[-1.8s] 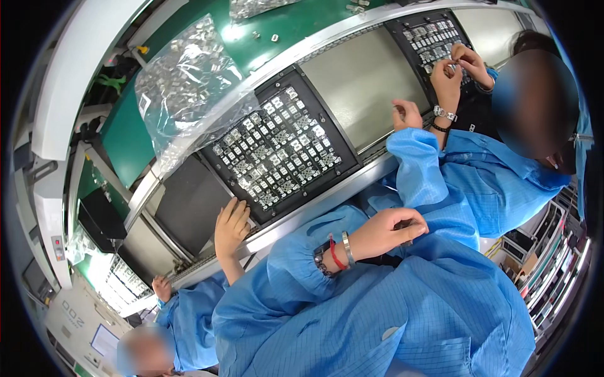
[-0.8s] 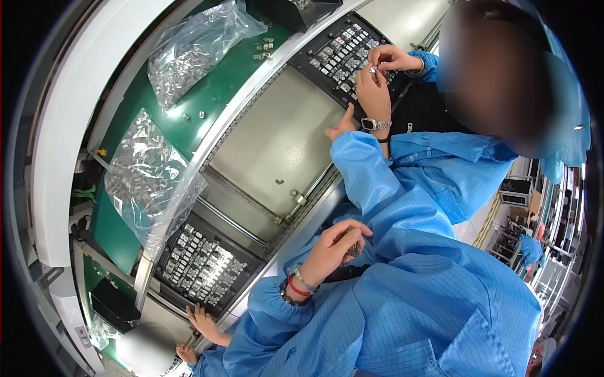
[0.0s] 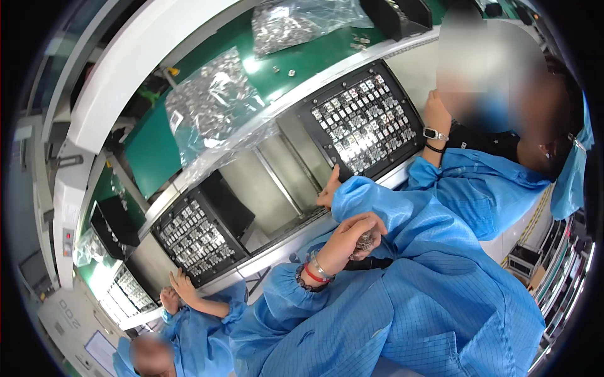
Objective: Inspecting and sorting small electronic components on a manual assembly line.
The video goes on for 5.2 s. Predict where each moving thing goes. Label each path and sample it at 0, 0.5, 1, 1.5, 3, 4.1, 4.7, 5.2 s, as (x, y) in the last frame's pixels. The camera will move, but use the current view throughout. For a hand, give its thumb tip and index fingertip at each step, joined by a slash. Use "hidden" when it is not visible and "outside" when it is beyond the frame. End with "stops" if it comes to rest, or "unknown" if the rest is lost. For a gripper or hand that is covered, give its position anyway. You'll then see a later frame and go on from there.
black tray of circuit boards: (363, 123) (301, 160) (267, 177) (256, 192) (274, 180) (224, 211) stops
handful of small metal connectors: (366, 240) (285, 245) (230, 172) (215, 113) hidden hidden hidden hidden
clear plastic bag of metal parts: (213, 108) (213, 108) (213, 108) (207, 94) stops
left hand: (372, 217)/(382, 232) (276, 224)/(292, 233) (223, 161)/(233, 156) (207, 97)/(215, 88) (224, 189)/(227, 178) outside/(500, 376) (507, 326)/(532, 351) (412, 127)/(406, 72)
right hand: (319, 198)/(341, 166) (287, 243)/(286, 217) (254, 228)/(250, 224) (224, 125)/(221, 117) (318, 157)/(324, 149) (325, 149)/(321, 138) (360, 49)/(383, 37) (370, 37)/(388, 25)

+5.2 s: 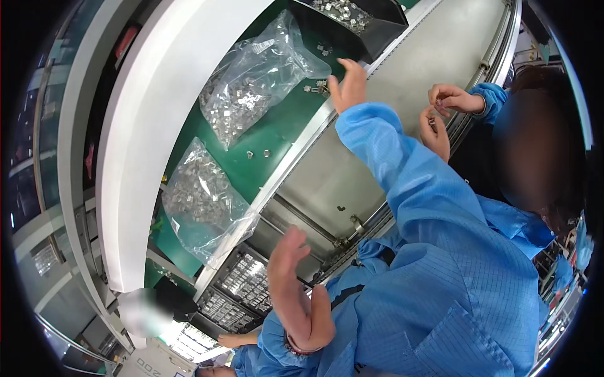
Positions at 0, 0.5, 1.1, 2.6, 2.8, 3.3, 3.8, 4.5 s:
handful of small metal connectors: (317, 88) (317, 88) (308, 84) (295, 307) (302, 329) (308, 337) (292, 351) outside
left hand: (321, 289)/(294, 249) (329, 271)/(326, 234) (329, 271)/(335, 245) (310, 290)/(300, 260) (335, 290)/(319, 276) (303, 295)/(309, 282) (272, 334)/(298, 332) outside
right hand: (322, 85)/(334, 61) (321, 84)/(320, 63) (302, 85)/(303, 75) (287, 306)/(283, 298) (304, 319)/(298, 314) (317, 326)/(303, 324) (300, 299)/(282, 302) outside

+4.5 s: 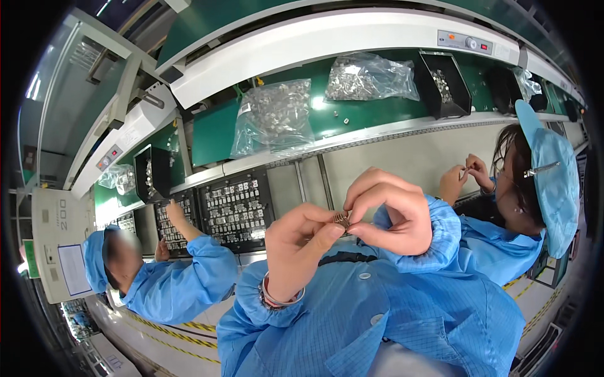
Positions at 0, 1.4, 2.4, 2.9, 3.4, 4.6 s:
handful of small metal connectors: (341, 219) (347, 208) (308, 203) (317, 190) (297, 193) (279, 227)
left hand: (338, 227)/(335, 218) (338, 214)/(335, 201) (313, 199)/(312, 194) (314, 191)/(318, 181) (301, 170)/(311, 163) (277, 206)/(308, 187)
right hand: (352, 230)/(353, 214) (361, 208)/(366, 202) (346, 215)/(342, 200) (329, 185)/(321, 184) (423, 92)/(425, 92) (294, 233)/(288, 212)

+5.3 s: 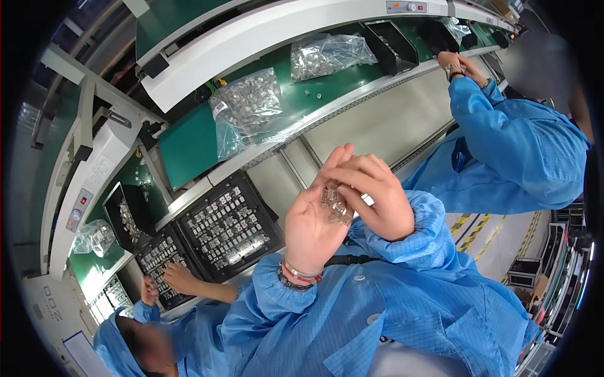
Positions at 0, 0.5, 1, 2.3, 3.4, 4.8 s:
handful of small metal connectors: (335, 203) (328, 206) (332, 211) (342, 200) (329, 193) (359, 192)
left hand: (315, 186)/(339, 151) (312, 186)/(336, 177) (341, 207)/(337, 199) (330, 202)/(342, 210) (323, 186)/(326, 214) (362, 199)/(362, 201)
right hand: (341, 197)/(333, 178) (351, 199)/(350, 185) (361, 209)/(356, 197) (353, 191)/(359, 181) (342, 183)/(335, 172) (380, 184)/(370, 184)

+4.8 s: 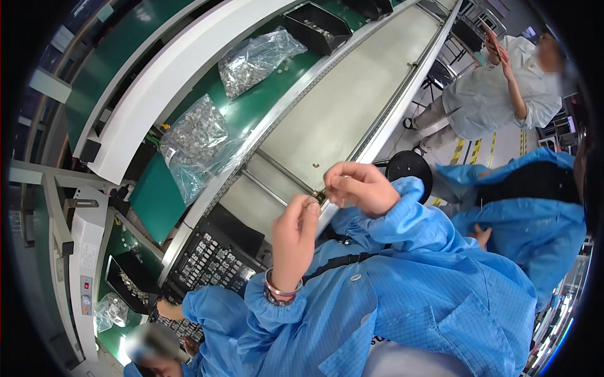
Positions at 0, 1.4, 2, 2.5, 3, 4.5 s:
handful of small metal connectors: (312, 202) (368, 92) (371, 109) (362, 101) (369, 97) (387, 82)
left hand: (318, 208)/(320, 209) (362, 86)/(353, 66) (361, 100)/(363, 87) (361, 92)/(343, 71) (362, 86)/(349, 69) (387, 87)/(380, 74)
right hand: (333, 185)/(324, 187) (374, 86)/(366, 75) (371, 78)/(364, 76) (350, 47)/(335, 42) (378, 95)/(370, 86) (402, 79)/(403, 68)

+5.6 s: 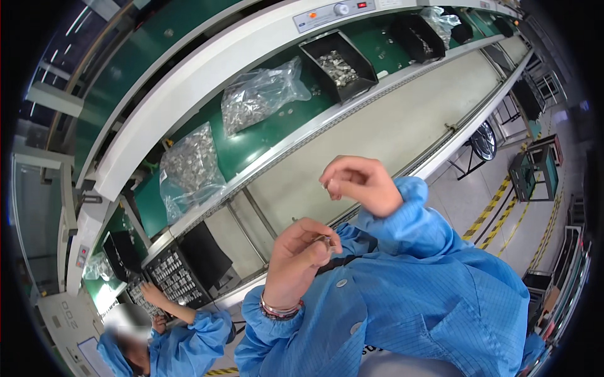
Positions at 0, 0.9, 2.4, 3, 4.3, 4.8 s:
handful of small metal connectors: (327, 243) (304, 198) (249, 250) (254, 261) (254, 245) (262, 229)
left hand: (321, 246)/(330, 232) (303, 205)/(300, 193) (251, 259)/(244, 254) (255, 269)/(251, 263) (244, 251)/(256, 252) (249, 251)/(245, 239)
right hand: (333, 185)/(325, 181) (316, 207)/(305, 193) (261, 226)/(252, 225) (267, 245)/(253, 247) (267, 232)/(258, 227) (266, 201)/(267, 205)

